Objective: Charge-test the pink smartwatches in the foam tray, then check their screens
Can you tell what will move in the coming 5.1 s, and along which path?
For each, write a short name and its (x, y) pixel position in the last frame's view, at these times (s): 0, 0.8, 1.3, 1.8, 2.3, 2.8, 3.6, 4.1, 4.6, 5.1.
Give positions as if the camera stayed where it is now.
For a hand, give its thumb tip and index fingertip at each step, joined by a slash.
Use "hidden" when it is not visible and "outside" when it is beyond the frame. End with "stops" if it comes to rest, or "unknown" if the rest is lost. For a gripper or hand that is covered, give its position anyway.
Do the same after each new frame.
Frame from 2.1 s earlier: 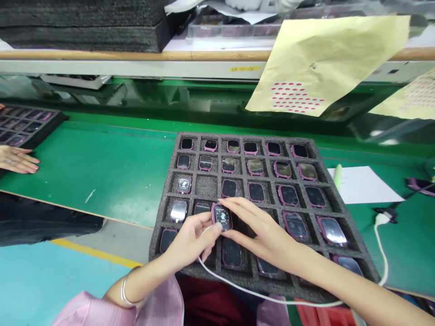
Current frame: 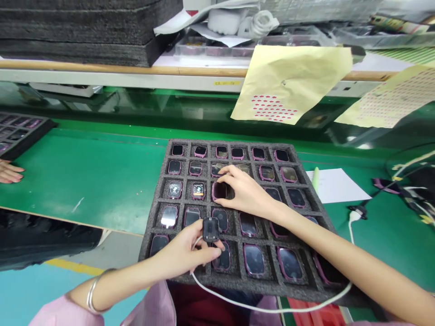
black charging dock with white cable: (211, 229) hidden hidden hidden (221, 221) (239, 215) hidden hidden hidden (239, 220)
pink smartwatch: (220, 190) (220, 220) (220, 221) (219, 223) (224, 188) (220, 195) stops
pink smartwatch: (243, 194) (243, 194) (243, 194) (243, 194) (245, 195) (246, 196) (237, 218) (238, 220) (238, 221) (249, 196)
left hand: (224, 249)/(221, 234) (233, 221)/(228, 218) (229, 225)/(225, 223) (229, 226)/(225, 224) (235, 240)/(229, 225) (255, 232)/(246, 219) (250, 224)/(240, 224) (250, 224)/(243, 224) (247, 225)/(243, 224) (257, 240)/(248, 224)
right hand: (218, 199)/(218, 187) (219, 229)/(216, 212) (218, 232)/(216, 213) (217, 233)/(216, 216) (221, 201)/(222, 186) (246, 204)/(242, 191) (239, 225)/(234, 208) (239, 230)/(235, 212) (238, 231)/(235, 212) (249, 201)/(246, 185)

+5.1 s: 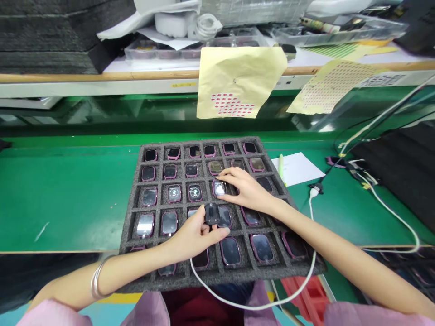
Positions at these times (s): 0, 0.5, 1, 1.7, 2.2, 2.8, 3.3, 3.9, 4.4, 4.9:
black charging dock with white cable: (212, 214) (229, 213) hidden hidden hidden (231, 219) (233, 217) hidden hidden hidden
pink smartwatch: (243, 187) (244, 187) (229, 214) (228, 217) (228, 217) (242, 189) stops
pink smartwatch: (265, 184) (265, 184) (265, 184) (265, 184) (265, 184) (266, 184) (267, 185) (231, 220) (228, 222) (230, 225)
left hand: (227, 229)/(221, 216) (243, 232)/(235, 221) (243, 226)/(234, 211) (241, 220)/(234, 217) (240, 220)/(235, 216) (247, 236)/(240, 218) (246, 235)/(243, 226) (244, 230)/(239, 229) (240, 228)/(237, 230) (240, 231)/(237, 232)
right hand: (220, 193)/(216, 179) (245, 193)/(240, 181) (230, 223)/(221, 206) (232, 224)/(223, 209) (231, 224)/(222, 208) (246, 194)/(240, 179) (264, 192)/(262, 180) (230, 229)/(224, 212) (227, 234)/(223, 217) (227, 239)/(224, 216)

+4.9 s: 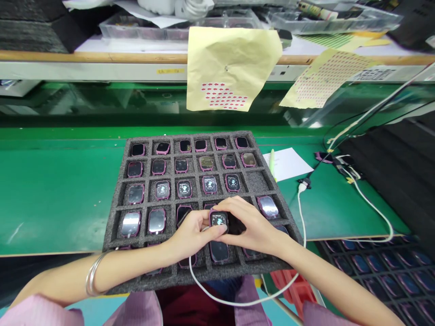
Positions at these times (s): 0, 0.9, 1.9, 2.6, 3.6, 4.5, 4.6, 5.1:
black charging dock with white cable: hidden hidden (222, 222) (217, 223) (219, 220) (211, 210) stops
pink smartwatch: (219, 220) (220, 221) (258, 181) stops
pink smartwatch: (268, 206) (268, 206) (270, 204) (227, 226) (237, 210) (235, 212) (240, 210) (234, 220)
left hand: (229, 226)/(226, 227) (231, 226)/(227, 228) (233, 247)/(228, 236) (237, 251)/(231, 231) (213, 207)/(220, 236) (224, 213)/(223, 219) (230, 226)/(224, 214) (225, 219)/(221, 213)
right hand: (216, 234)/(213, 212) (217, 236)/(215, 213) (272, 215)/(263, 199) (224, 237)/(221, 216) (229, 225)/(230, 197) (234, 215)/(229, 202) (241, 206)/(231, 202) (241, 217)/(229, 207)

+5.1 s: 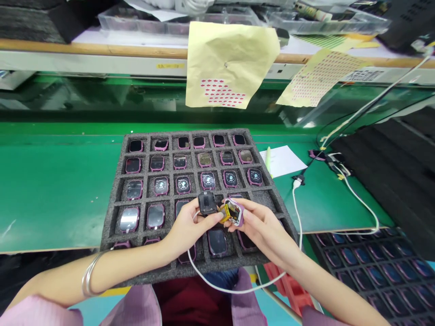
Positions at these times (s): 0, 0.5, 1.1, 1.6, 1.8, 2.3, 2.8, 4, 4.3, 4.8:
black charging dock with white cable: (207, 203) (209, 209) (213, 212) (214, 208) (215, 209) hidden hidden hidden (208, 208) (201, 204)
pink smartwatch: (233, 213) (232, 223) (231, 248) (233, 233) (250, 214) (219, 217) (213, 215) (214, 214) (254, 174) (249, 175)
pink smartwatch: (237, 203) (237, 203) (237, 203) (237, 203) (237, 203) (237, 203) (237, 203) (237, 203) (237, 203) (223, 182)
left hand: (224, 213)/(220, 207) (229, 227)/(223, 217) (231, 254)/(217, 225) (236, 236)/(224, 220) (237, 245)/(227, 219) (230, 227)/(224, 225) (226, 216)/(222, 222) (229, 228)/(223, 210) (222, 214)/(218, 208) (210, 217)/(208, 212)
right hand: (240, 210)/(228, 201) (237, 222)/(223, 209) (247, 278)/(220, 228) (247, 244)/(223, 216) (262, 215)/(238, 200) (217, 224)/(211, 203) (215, 229)/(217, 205) (210, 224)/(204, 202) (246, 183)/(245, 167) (227, 190)/(220, 177)

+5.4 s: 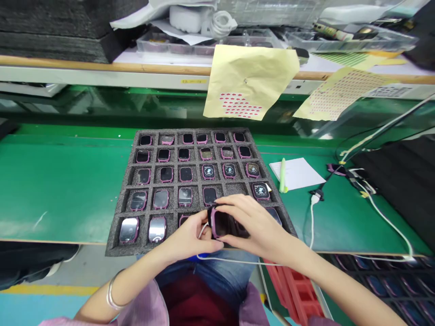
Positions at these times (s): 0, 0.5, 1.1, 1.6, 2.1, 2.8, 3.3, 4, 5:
black charging dock with white cable: (210, 217) hidden hidden hidden hidden (190, 212) (188, 213) hidden hidden
pink smartwatch: (221, 223) (213, 217) (213, 222) (214, 222) (213, 223) (225, 202) (232, 190) stops
pink smartwatch: (210, 195) (210, 195) (210, 195) (210, 195) (210, 195) (210, 195) (200, 212) (189, 216) (190, 218)
left hand: (226, 246)/(222, 224) (222, 221)/(216, 226) (223, 224)/(218, 227) (223, 224)/(219, 226) (222, 226)/(222, 226) (200, 228)/(199, 220) (201, 237)/(198, 220) (195, 219)/(200, 215) (196, 221)/(201, 217)
right hand: (223, 232)/(217, 211) (214, 225)/(208, 208) (214, 231)/(209, 212) (215, 231)/(209, 211) (214, 232)/(208, 212) (218, 202)/(213, 189) (202, 219)/(195, 201) (193, 224)/(183, 206) (191, 228)/(186, 208)

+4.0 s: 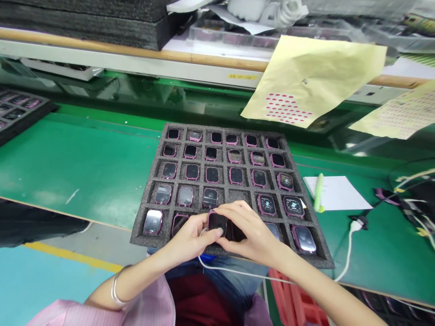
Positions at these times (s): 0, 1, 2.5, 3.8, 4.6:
pink smartwatch: (217, 224) (219, 226) hidden (240, 199) (240, 199)
pink smartwatch: (210, 197) (210, 197) (212, 194) (199, 218) (199, 219)
left hand: (227, 229)/(229, 225) (226, 231)/(229, 226) (211, 234)/(207, 224) (206, 222)/(208, 220) (207, 223)/(209, 220)
right hand: (220, 232)/(213, 213) (218, 236)/(215, 215) (213, 202)/(214, 191) (203, 226)/(196, 206) (203, 227)/(197, 208)

